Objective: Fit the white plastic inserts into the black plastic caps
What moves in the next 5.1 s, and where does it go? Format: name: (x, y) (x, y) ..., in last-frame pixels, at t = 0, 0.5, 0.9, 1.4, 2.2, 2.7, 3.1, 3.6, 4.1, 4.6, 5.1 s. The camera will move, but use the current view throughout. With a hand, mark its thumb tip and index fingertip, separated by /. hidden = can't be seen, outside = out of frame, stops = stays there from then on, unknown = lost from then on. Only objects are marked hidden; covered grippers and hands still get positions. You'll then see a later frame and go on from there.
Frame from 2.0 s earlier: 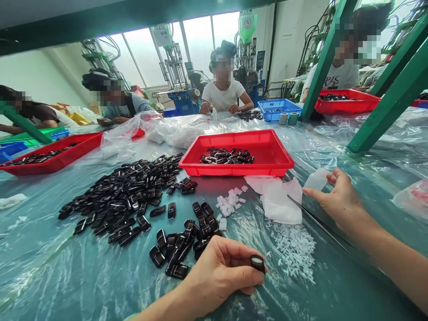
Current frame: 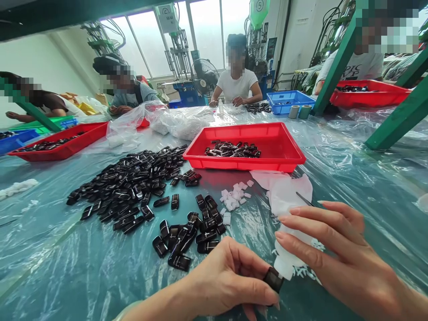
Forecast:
black plastic cap: (273, 280) (273, 280) (275, 283) (276, 284) (274, 282) (276, 284) (276, 286) (277, 286) (276, 286) (271, 275) (268, 273)
translucent glue bottle: (292, 250) (291, 251) (290, 247) (289, 246) (291, 248) (288, 245) (289, 248) (288, 245) (289, 245) (293, 220) (332, 177)
left hand: (284, 298)/(283, 300) (283, 298)/(283, 302) (288, 302)/(285, 309) (286, 306)/(286, 309) (283, 301)/(284, 305) (285, 301)/(285, 304) (286, 307)/(289, 307) (287, 307)/(289, 311) (287, 303)/(287, 309) (282, 296)/(281, 290) (281, 291)/(283, 277)
right hand: (310, 248)/(280, 243) (315, 256)/(279, 245) (313, 256)/(279, 244) (299, 238)/(279, 239) (309, 247)/(279, 243) (303, 241)/(279, 238) (299, 237)/(279, 241) (301, 239)/(279, 238) (306, 244)/(280, 239) (301, 215)/(287, 207) (329, 174)/(325, 173)

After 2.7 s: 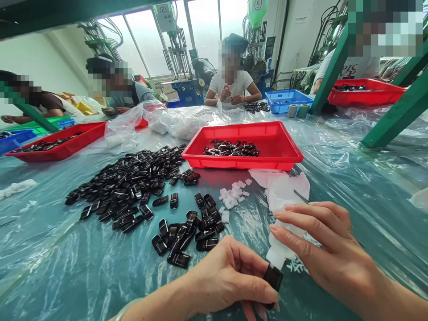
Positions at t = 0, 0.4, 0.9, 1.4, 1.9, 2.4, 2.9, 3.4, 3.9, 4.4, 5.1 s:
black plastic cap: (273, 279) (273, 281) (273, 281) (273, 281) (268, 270) (265, 268) (263, 262) (263, 266) (259, 265) (260, 265) (255, 265)
translucent glue bottle: (285, 242) (286, 244) (285, 241) (286, 241) (289, 217) (329, 175) stops
left hand: (282, 295)/(282, 299) (282, 301)/(285, 302) (283, 301)/(285, 304) (283, 297)/(284, 303) (278, 290)/(278, 285) (277, 286)/(280, 272) (274, 279)/(273, 276) (268, 281)/(273, 276) (265, 278)/(271, 278) (266, 275)/(277, 283) (272, 270)/(276, 284)
right hand: (299, 238)/(276, 234) (295, 233)/(276, 237) (297, 235)/(275, 234) (302, 240)/(277, 236) (298, 212)/(284, 204) (326, 172)/(322, 171) (324, 171)/(359, 144) (261, 206)/(255, 206) (246, 202)/(245, 199) (277, 256)/(267, 263) (279, 267)/(262, 269)

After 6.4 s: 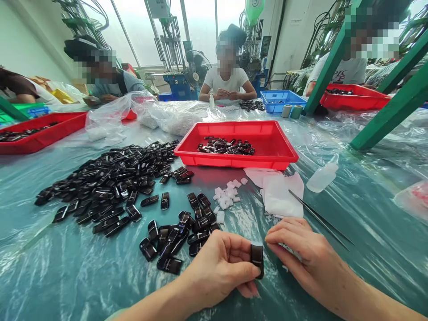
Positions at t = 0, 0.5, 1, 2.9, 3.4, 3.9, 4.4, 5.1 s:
black plastic cap: (257, 260) (264, 270) (263, 268) hidden (264, 254) (265, 258) (225, 151) hidden
white plastic insert: (257, 244) (265, 258) (264, 257) hidden (263, 234) (263, 240) hidden hidden
left hand: (265, 275)/(269, 270) (265, 287)/(266, 297) (263, 284)/(264, 292) unknown
right hand: (274, 241)/(269, 251) (269, 253)/(268, 267) (275, 263)/(261, 262) unknown

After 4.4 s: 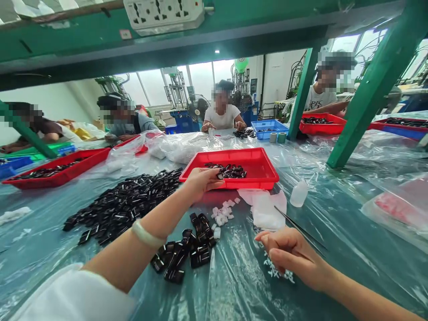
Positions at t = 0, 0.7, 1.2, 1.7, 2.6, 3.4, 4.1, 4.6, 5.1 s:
translucent glue bottle: (299, 193) (299, 193) (299, 193) (299, 193) (299, 193) (267, 230) (265, 240) (266, 243) (267, 244)
black plastic cap: hidden (200, 235) (234, 246) (245, 259) (244, 253) (254, 266) (256, 272) (257, 273) (257, 277)
left hand: (220, 167)/(221, 169) (201, 242)/(210, 234) (238, 237)/(235, 238) (249, 245)/(249, 251) (256, 259)/(249, 259) (266, 276)/(266, 284) (268, 284)/(267, 295) (265, 289)/(263, 296) (266, 291)/(267, 297)
right hand: (269, 252)/(289, 272) (261, 278)/(281, 286) (256, 273)/(250, 255) (255, 277)/(263, 285) (298, 191)/(313, 178) (281, 226)/(260, 224) (275, 239)/(259, 236) (277, 240)/(260, 239) (276, 245)/(260, 244)

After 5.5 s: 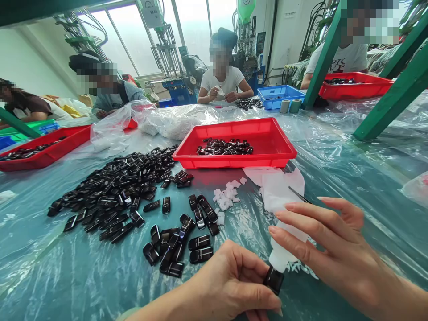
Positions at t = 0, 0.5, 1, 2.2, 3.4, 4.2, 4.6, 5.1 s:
translucent glue bottle: (288, 243) (291, 247) (288, 245) (289, 244) (319, 175) (314, 179) stops
black plastic cap: (274, 281) (273, 280) (274, 282) (273, 279) (267, 277) (252, 255) (254, 258) (256, 267)
left hand: (285, 304)/(285, 306) (284, 303)/(282, 304) (285, 305)/(282, 308) (284, 304)/(285, 307) (282, 303)/(284, 284) (271, 273)/(261, 273) (268, 275)/(265, 270) (266, 282)/(271, 269)
right hand: (298, 242)/(274, 236) (306, 238)/(277, 240) (299, 234)/(276, 236) (306, 236)/(278, 237) (303, 179)/(308, 175) (269, 214)/(259, 212) (232, 208)/(230, 201) (251, 211)/(249, 218)

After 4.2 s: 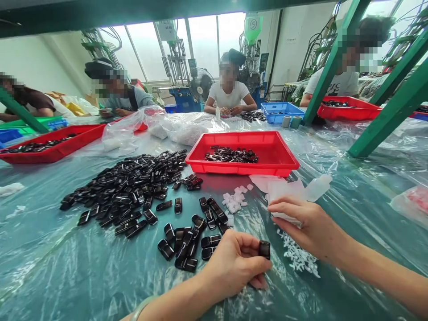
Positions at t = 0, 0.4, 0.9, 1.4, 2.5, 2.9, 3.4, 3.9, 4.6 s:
black plastic cap: (264, 251) (266, 253) (267, 262) stops
left hand: (282, 265)/(272, 267) (280, 266)/(275, 265) (277, 274)/(281, 265) (275, 274)/(276, 266) (276, 271)/(281, 270) (277, 269)/(281, 273) (275, 271)/(279, 275) (276, 270)/(279, 274) (278, 275)/(280, 274)
right hand: (278, 215)/(269, 213) (241, 210)/(240, 204) (259, 214)/(257, 221) (262, 212)/(257, 219) (287, 257)/(270, 257) (286, 257)/(269, 255) (285, 259)/(269, 256) (289, 259)/(270, 262) (288, 236)/(281, 239)

